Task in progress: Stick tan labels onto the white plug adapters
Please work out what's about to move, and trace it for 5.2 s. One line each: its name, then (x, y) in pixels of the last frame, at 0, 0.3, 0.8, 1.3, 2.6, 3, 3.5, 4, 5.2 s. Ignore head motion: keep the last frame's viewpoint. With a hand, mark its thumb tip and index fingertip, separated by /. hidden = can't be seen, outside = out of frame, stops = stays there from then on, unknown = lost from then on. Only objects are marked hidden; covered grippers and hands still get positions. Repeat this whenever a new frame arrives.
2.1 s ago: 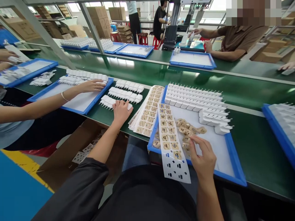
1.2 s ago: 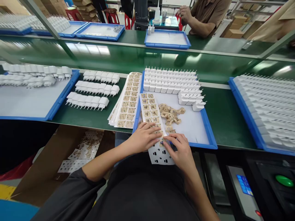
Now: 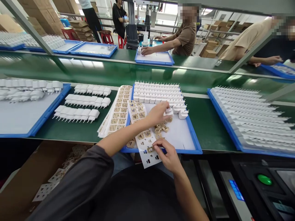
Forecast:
label sheet: (143, 134) (143, 133) (138, 130) (138, 130) (138, 130) (138, 130) (138, 130) (138, 130) (140, 136)
white plug adapter: (169, 113) (146, 134) (148, 139) (145, 141) (143, 141) (144, 140) (144, 141) (144, 139) (100, 115)
tan label: (150, 149) (150, 148) (150, 149) (147, 143) (144, 141) (144, 142) (144, 142) (161, 133) hidden
left hand: (169, 117)/(168, 111) (147, 136)/(147, 126) (146, 144)/(151, 134) (148, 146)/(145, 136) (147, 145)/(144, 137) (147, 144)/(143, 139) (147, 146)/(142, 140) (147, 145)/(142, 137) (129, 129)/(131, 124)
right hand: (155, 146)/(153, 146) (156, 145)/(153, 146) (155, 143)/(153, 144) (153, 138)/(153, 134) (151, 135)/(151, 130) (146, 137)/(146, 136) (148, 137)/(146, 135) (163, 133)/(163, 130) (146, 150)/(145, 144)

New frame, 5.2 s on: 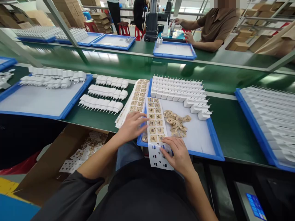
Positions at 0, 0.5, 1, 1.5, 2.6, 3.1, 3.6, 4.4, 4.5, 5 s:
white plug adapter: (204, 115) (204, 115) (204, 115) (204, 115) (205, 120) (167, 136) (165, 137) stops
tan label: hidden hidden hidden (165, 141) (167, 154) (174, 145) (166, 138) (165, 138) stops
left hand: (146, 124)/(148, 119) (159, 141)/(164, 137) (160, 149)/(165, 143) (159, 143)/(165, 135) (201, 124)/(202, 118) (165, 142)/(164, 132) (165, 143)/(165, 134) (164, 142)/(164, 134) (164, 142)/(164, 134) (162, 140)/(164, 136)
right hand: (163, 147)/(162, 142) (165, 149)/(167, 141) (169, 149)/(167, 143) (169, 144)/(168, 144) (171, 151)/(170, 154) (179, 143)/(177, 143) (172, 136)/(173, 135) (168, 136)/(171, 132) (168, 136)/(171, 132) (167, 136)/(168, 134)

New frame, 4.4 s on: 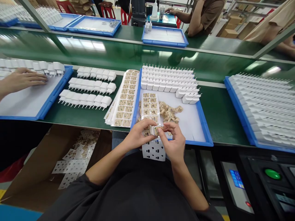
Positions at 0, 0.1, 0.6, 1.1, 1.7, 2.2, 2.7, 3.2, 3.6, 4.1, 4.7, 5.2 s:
label sheet: (152, 122) (152, 122) (152, 122) (152, 122) (152, 122) (150, 127) (150, 127) (153, 125) (153, 124) (156, 131) (157, 132) (156, 124)
white plug adapter: (155, 130) (155, 130) (156, 131) (156, 131) (155, 126) (63, 110) (53, 111) (56, 111) stops
white plug adapter: (187, 99) (187, 99) (187, 99) (187, 99) (187, 99) (187, 99) (187, 99) (187, 99) (187, 99) (188, 98) (168, 121) (160, 130)
tan label: (157, 130) (157, 131) (156, 132) (157, 133) (163, 126) hidden hidden hidden hidden hidden hidden hidden
tan label: hidden hidden hidden hidden hidden hidden hidden hidden (157, 144) (161, 142) (165, 137) (167, 135)
left hand: (157, 134)/(157, 126) (156, 134)/(157, 127) (154, 133)/(156, 129) (155, 134)/(155, 130) (156, 133)/(154, 123) (67, 110)/(52, 104) (81, 109)/(73, 103) (152, 146)/(155, 135) (151, 137)/(155, 131) (188, 104)/(190, 95) (170, 124)/(166, 109) (158, 130)/(160, 126)
right hand: (160, 129)/(163, 124) (160, 129)/(162, 124) (159, 128)/(160, 126) (161, 129)/(160, 127) (167, 128)/(166, 124) (153, 135)/(151, 132) (155, 134)/(151, 132) (159, 141)/(156, 136) (163, 141)/(161, 141) (167, 139)/(165, 141) (170, 135)/(169, 137) (173, 132)/(172, 133)

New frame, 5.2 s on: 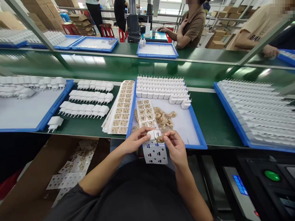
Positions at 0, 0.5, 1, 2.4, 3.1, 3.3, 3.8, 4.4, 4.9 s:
white plug adapter: (154, 135) (152, 136) (151, 136) (149, 135) (150, 133) (151, 133) (80, 123) (59, 122) (63, 124)
tan label: (160, 139) (155, 137) (153, 137) (151, 138) (164, 131) (168, 124) hidden hidden hidden
left hand: (151, 135)/(155, 131) (154, 142)/(155, 129) (154, 142)/(156, 130) (153, 142)/(153, 132) (153, 141)/(152, 130) (153, 140)/(153, 130) (85, 122)/(81, 117) (80, 119)/(74, 116) (151, 144)/(153, 135)
right hand: (165, 136)/(165, 137) (160, 135)/(161, 134) (159, 135)/(159, 134) (153, 133)/(153, 133) (166, 131)/(166, 130) (169, 127)/(168, 123) (151, 136)/(151, 134) (152, 137)/(151, 135) (157, 148)/(154, 142)

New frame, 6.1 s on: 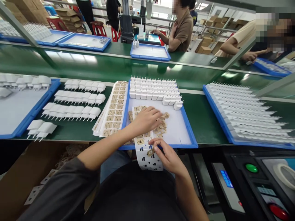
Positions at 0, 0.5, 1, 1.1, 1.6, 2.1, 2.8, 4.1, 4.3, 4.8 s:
label sheet: (145, 139) (148, 137) (140, 132) stops
white plug adapter: (178, 106) (180, 110) (146, 135) (147, 136) (146, 138) (145, 138) (144, 138) (144, 138) (143, 137) (145, 140)
tan label: (151, 152) (152, 152) (155, 145) (159, 141) (148, 138) (147, 138) (146, 138) (145, 139) (143, 137) (145, 141)
left hand: (160, 122)/(164, 116) (177, 111)/(179, 110) (147, 141)/(144, 133) (147, 142)/(145, 133) (147, 144)/(146, 135) (147, 144)/(145, 135) (146, 143)/(145, 134) (145, 144)/(141, 137) (145, 143)/(140, 136) (144, 145)/(142, 139)
right hand: (155, 147)/(154, 150) (156, 148)/(155, 150) (161, 141)/(158, 144) (162, 139)/(160, 140) (153, 136)/(154, 135) (152, 136)/(153, 135) (148, 137)/(149, 136) (150, 135)/(149, 134) (150, 141)/(148, 142) (147, 136)/(146, 136)

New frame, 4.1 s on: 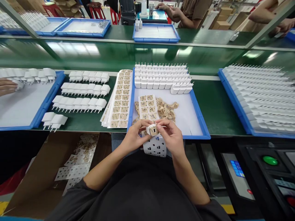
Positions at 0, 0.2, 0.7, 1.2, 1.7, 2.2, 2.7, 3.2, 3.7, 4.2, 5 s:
label sheet: (150, 122) (150, 122) (150, 122) (150, 122) (150, 122) (150, 122) (150, 122) (150, 122) (150, 122) (136, 128) (145, 123)
white plug adapter: (152, 130) (151, 128) (153, 131) (153, 131) (153, 131) (153, 131) (153, 132) (152, 130) (149, 125) (63, 120) (65, 121)
tan label: (153, 130) (151, 128) (154, 133) (154, 132) (154, 133) (155, 133) (154, 134) (152, 132) (164, 120) hidden hidden
left hand: (154, 135)/(150, 128) (154, 134)/(149, 127) (152, 136)/(150, 130) (152, 136)/(151, 130) (153, 136)/(151, 131) (154, 136)/(151, 132) (152, 136)/(150, 132) (152, 136)/(148, 130) (152, 132)/(146, 124) (79, 118)/(71, 116) (152, 139)/(153, 131)
right hand: (159, 126)/(158, 126) (159, 132)/(157, 133) (156, 127)/(155, 127) (158, 127)/(157, 127) (158, 131)/(157, 128) (159, 129)/(158, 128) (158, 129)/(157, 129) (158, 131)/(155, 132) (166, 122)/(164, 117) (151, 134)/(149, 130) (156, 140)/(154, 131)

